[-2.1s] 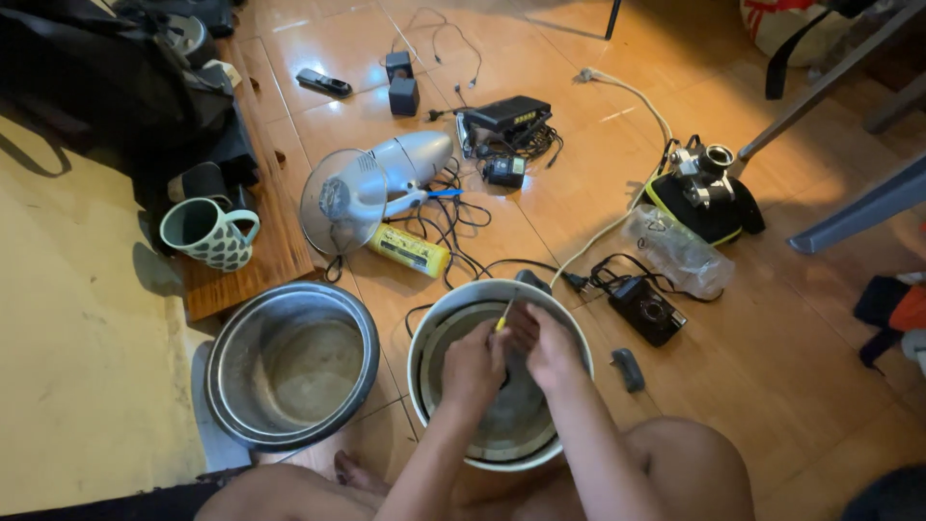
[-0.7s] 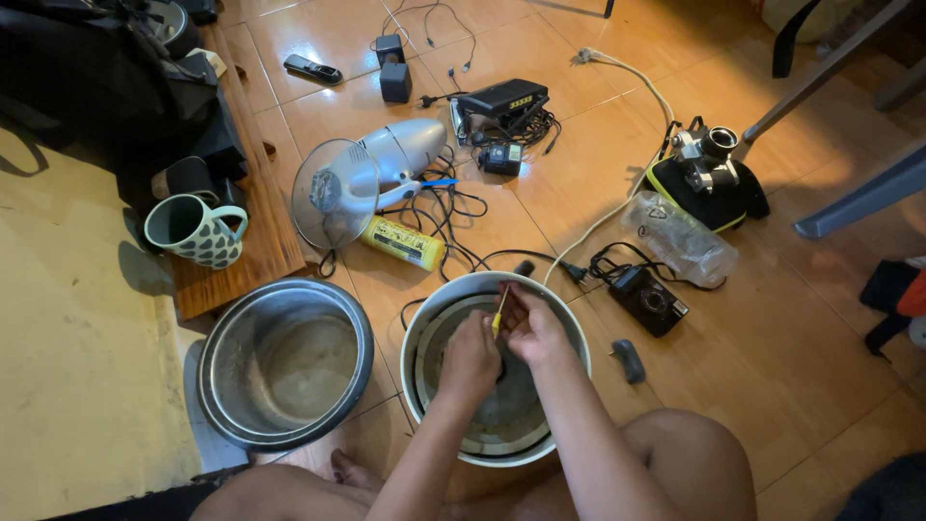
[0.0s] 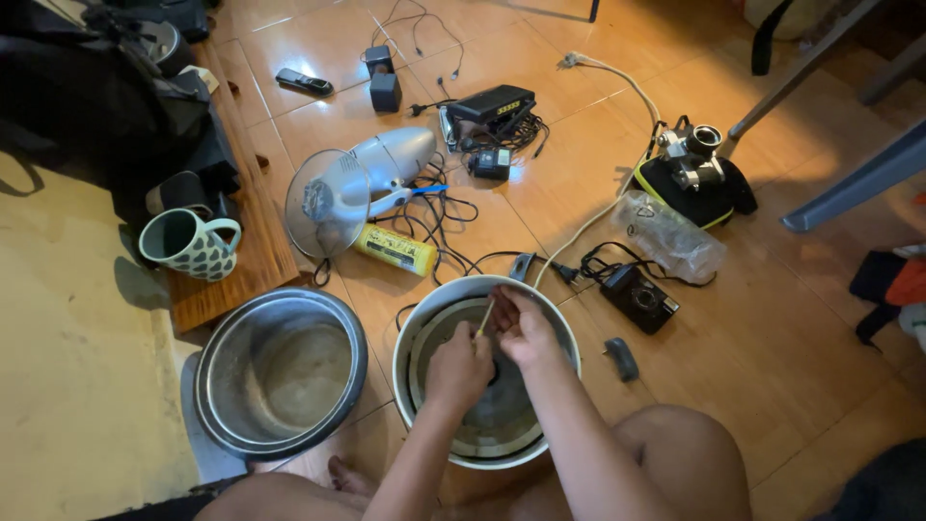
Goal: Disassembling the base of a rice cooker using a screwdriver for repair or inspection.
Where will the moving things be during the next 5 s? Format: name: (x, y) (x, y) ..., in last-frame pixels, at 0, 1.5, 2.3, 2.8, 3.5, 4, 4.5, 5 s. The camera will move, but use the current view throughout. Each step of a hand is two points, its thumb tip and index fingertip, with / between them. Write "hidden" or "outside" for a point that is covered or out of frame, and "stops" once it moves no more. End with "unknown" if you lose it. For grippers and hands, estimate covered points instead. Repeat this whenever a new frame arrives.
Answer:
screwdriver with clear and yellow handle: (479, 333) (400, 354) (375, 354) (375, 350) (376, 351) (380, 355) (392, 365) (388, 368)
metal screwdriver shaft: (488, 313) (397, 325) (369, 326) (368, 323) (367, 322) (373, 327) (394, 342) (383, 340)
left hand: (483, 339)/(479, 341) (425, 350)/(427, 350) (397, 356)/(388, 342) (399, 354)/(393, 343) (401, 356)/(390, 335) (405, 363)/(399, 338) (405, 379)/(407, 352) (404, 381)/(404, 351)
right hand: (502, 287)/(503, 289) (498, 278)/(497, 280) (498, 276)/(496, 281) (497, 280)/(496, 281) (593, 301)/(594, 305) (626, 326)/(641, 323) (568, 354)/(576, 332) (485, 376)/(481, 354)

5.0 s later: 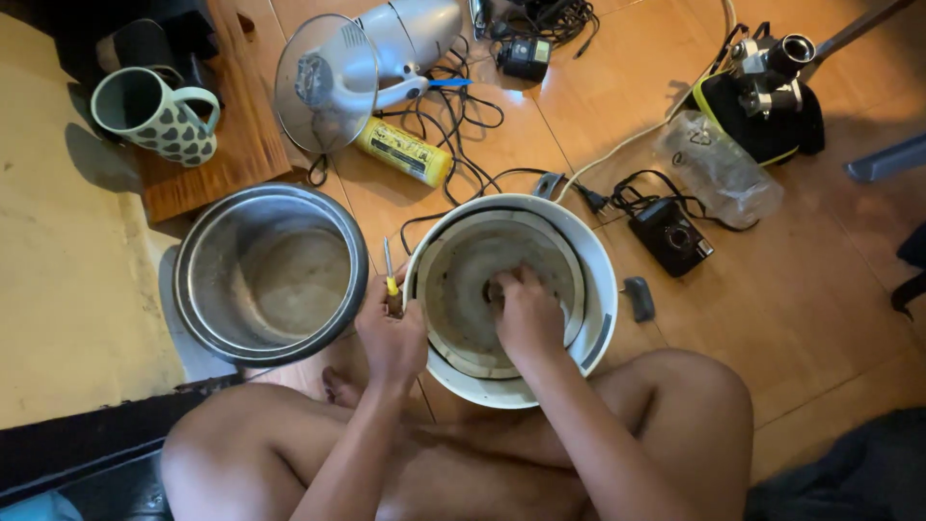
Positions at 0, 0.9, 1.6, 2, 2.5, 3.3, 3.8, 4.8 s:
white rice cooker body: (509, 300) (522, 296) (513, 299) (509, 291) (516, 289) (526, 269) (578, 274) (554, 256)
screwdriver with clear and yellow handle: (392, 288) (404, 288) (397, 282) (402, 263) (407, 247) (363, 255) (433, 275) (389, 261)
metal screwdriver shaft: (388, 256) (399, 257) (393, 255) (400, 233) (412, 216) (361, 227) (438, 243) (377, 229)
left hand: (409, 304)/(411, 271) (421, 303)/(419, 267) (422, 292)/(419, 274) (425, 271)/(420, 270) (426, 256)/(423, 237) (375, 250)/(388, 247) (475, 291)/(456, 247) (415, 236)/(426, 253)
right hand: (497, 306)/(494, 282) (506, 303)/(509, 278) (617, 289)/(665, 249) (601, 312)/(607, 268) (600, 301)/(608, 264) (613, 247)/(614, 228) (648, 256)/(652, 237) (724, 238)/(673, 218)

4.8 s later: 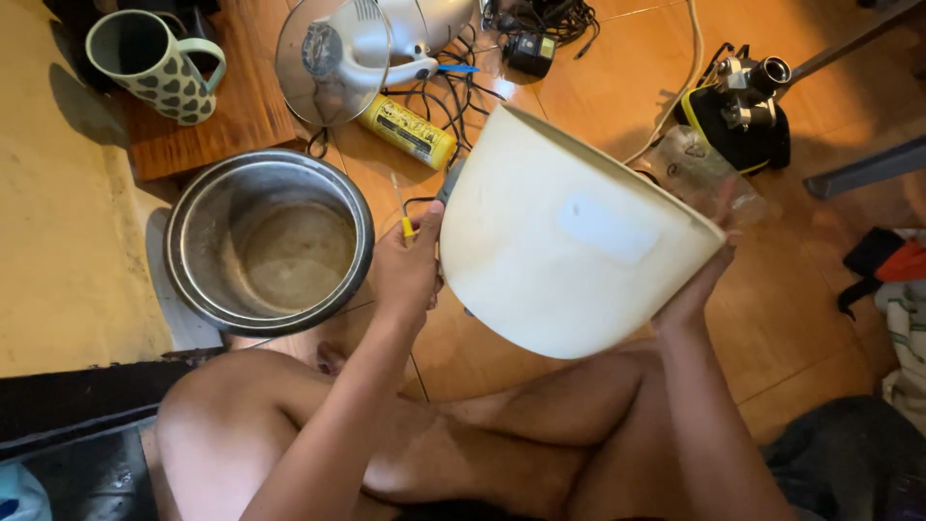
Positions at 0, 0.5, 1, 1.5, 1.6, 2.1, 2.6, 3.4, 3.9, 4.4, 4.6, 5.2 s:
white rice cooker body: (572, 232) (607, 170) (601, 193) (586, 214) (582, 216) (555, 248) (581, 262) (533, 256) (505, 276) (503, 277) (506, 276) (525, 266)
screwdriver with clear and yellow handle: (408, 229) (399, 240) (386, 257) (378, 261) (377, 257) (365, 240) (419, 150) (406, 207) (405, 215) (405, 223) (405, 224) (421, 203)
metal screwdriver shaft: (398, 195) (384, 188) (367, 204) (352, 207) (351, 203) (340, 183) (425, 82) (408, 168) (408, 181) (405, 189) (405, 192) (441, 164)
left hand: (437, 205)/(444, 224) (449, 221)/(437, 222) (435, 234)/(422, 245) (440, 237)/(421, 248) (440, 232)/(420, 245) (469, 249)/(400, 229) (530, 183)/(453, 181) (470, 230)/(429, 202) (474, 246)/(417, 223) (469, 247)/(421, 228) (464, 250)/(419, 226) (417, 226)/(401, 203)
right hand: (732, 220)/(681, 203) (754, 153)/(691, 120) (694, 178)/(648, 155) (636, 228)/(608, 212) (633, 232)/(605, 217) (628, 248)/(602, 233) (615, 253)/(581, 237) (653, 283)/(614, 282) (587, 271)/(551, 286) (585, 286)/(551, 297) (594, 275)/(565, 286) (536, 274)/(537, 239)

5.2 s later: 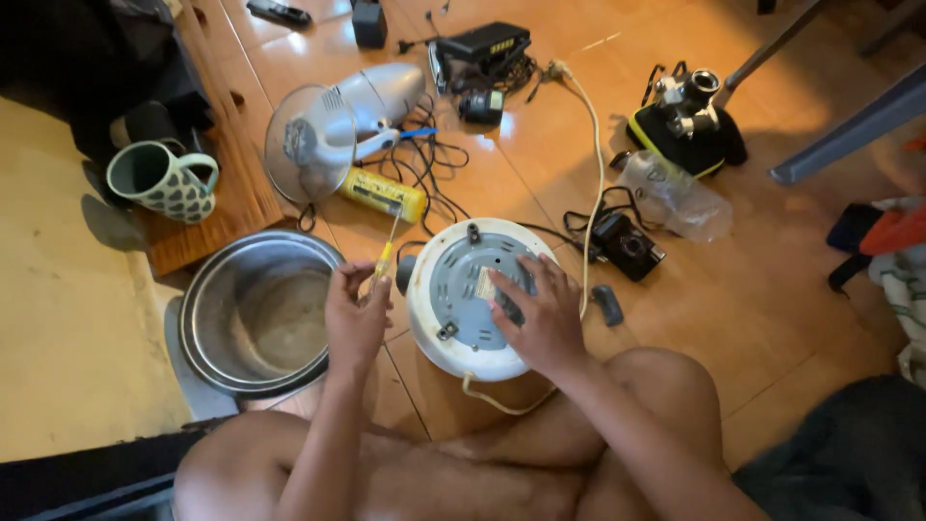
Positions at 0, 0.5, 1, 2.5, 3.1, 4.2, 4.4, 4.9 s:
screwdriver with clear and yellow handle: (383, 259) (396, 278) (396, 237) (441, 299) (442, 300) (479, 312) (496, 309) (490, 318)
metal screwdriver shaft: (395, 223) (440, 296) (439, 256) (477, 313) (477, 316) hidden hidden hidden
left hand: (382, 280)/(367, 262) (391, 275)/(389, 276) (388, 224)/(390, 225) (451, 303)/(444, 291) (458, 306)/(454, 296) (483, 327)/(480, 281) (507, 319)/(520, 280) (496, 321)/(499, 320)
right hand: (496, 306)/(490, 274) (494, 298)/(489, 263) (456, 338)/(477, 286) (496, 353)/(486, 319) stops

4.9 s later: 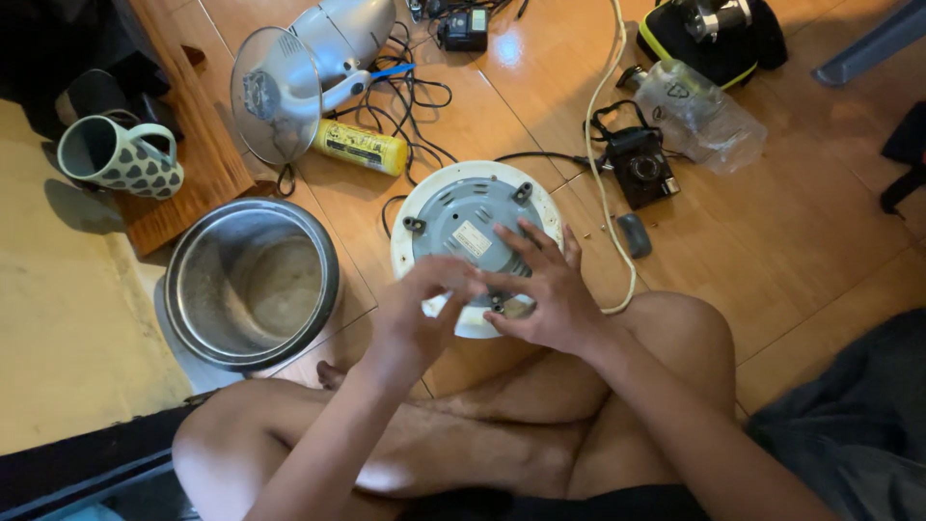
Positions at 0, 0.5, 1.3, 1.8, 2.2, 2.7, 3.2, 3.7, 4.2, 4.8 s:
screwdriver with clear and yellow handle: (466, 285) (457, 334) (473, 318) (487, 348) (484, 348) (484, 362) (486, 373) (484, 364) (474, 359) (460, 354)
metal screwdriver shaft: hidden (535, 289) (537, 308) (535, 334) (555, 307) (563, 321) (552, 323) (558, 321) (549, 327) (518, 333)
left hand: (475, 288)/(475, 288) (467, 344)/(407, 367) (465, 341)/(454, 331) (496, 354)/(480, 326) (491, 357)/(485, 336) (497, 373)/(491, 353) (501, 385)/(499, 361) (494, 375)/(492, 351) (485, 372)/(481, 348) (468, 365)/(454, 344)
right hand: (485, 315)/(476, 280) (528, 288)/(532, 272) (574, 314)/(584, 313) (513, 365)/(509, 355) (545, 316)/(542, 310) (554, 330)/(550, 324) (543, 332)/(543, 331) (546, 328)/(548, 324) (524, 340)/(525, 336) (539, 324)/(538, 319)

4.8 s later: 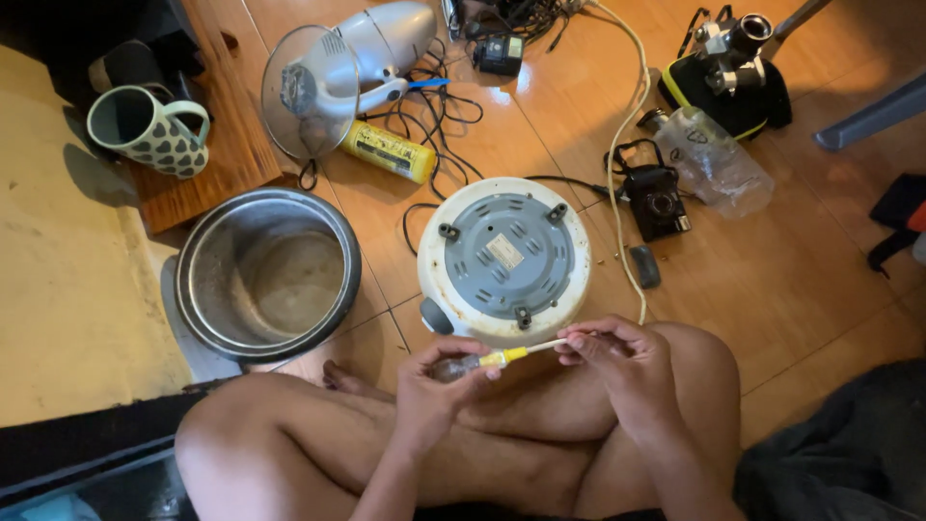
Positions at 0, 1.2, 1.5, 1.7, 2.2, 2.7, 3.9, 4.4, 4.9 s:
screwdriver with clear and yellow handle: (489, 360) (444, 309) (445, 300) (457, 298) (448, 322) (414, 305) (457, 323) (465, 331) (469, 334)
metal screwdriver shaft: (550, 344) (493, 290) (496, 288) (498, 286) (504, 337) (550, 324) (544, 315) (535, 333) (524, 330)
left hand: (497, 372)/(483, 350) (465, 309)/(451, 303) (465, 302)/(450, 296) (483, 298)/(470, 294) (459, 323)/(450, 315) (420, 305)/(411, 296) (456, 324)/(452, 315) (472, 338)/(461, 325) (485, 341)/(468, 335)
right hand: (572, 337)/(570, 332) (505, 321)/(520, 294) (506, 319)/(520, 293) (505, 317)/(520, 291) (502, 335)/(497, 327) (546, 334)/(540, 330) (535, 318)/(534, 316) (511, 341)/(505, 326) (529, 329)/(530, 323)

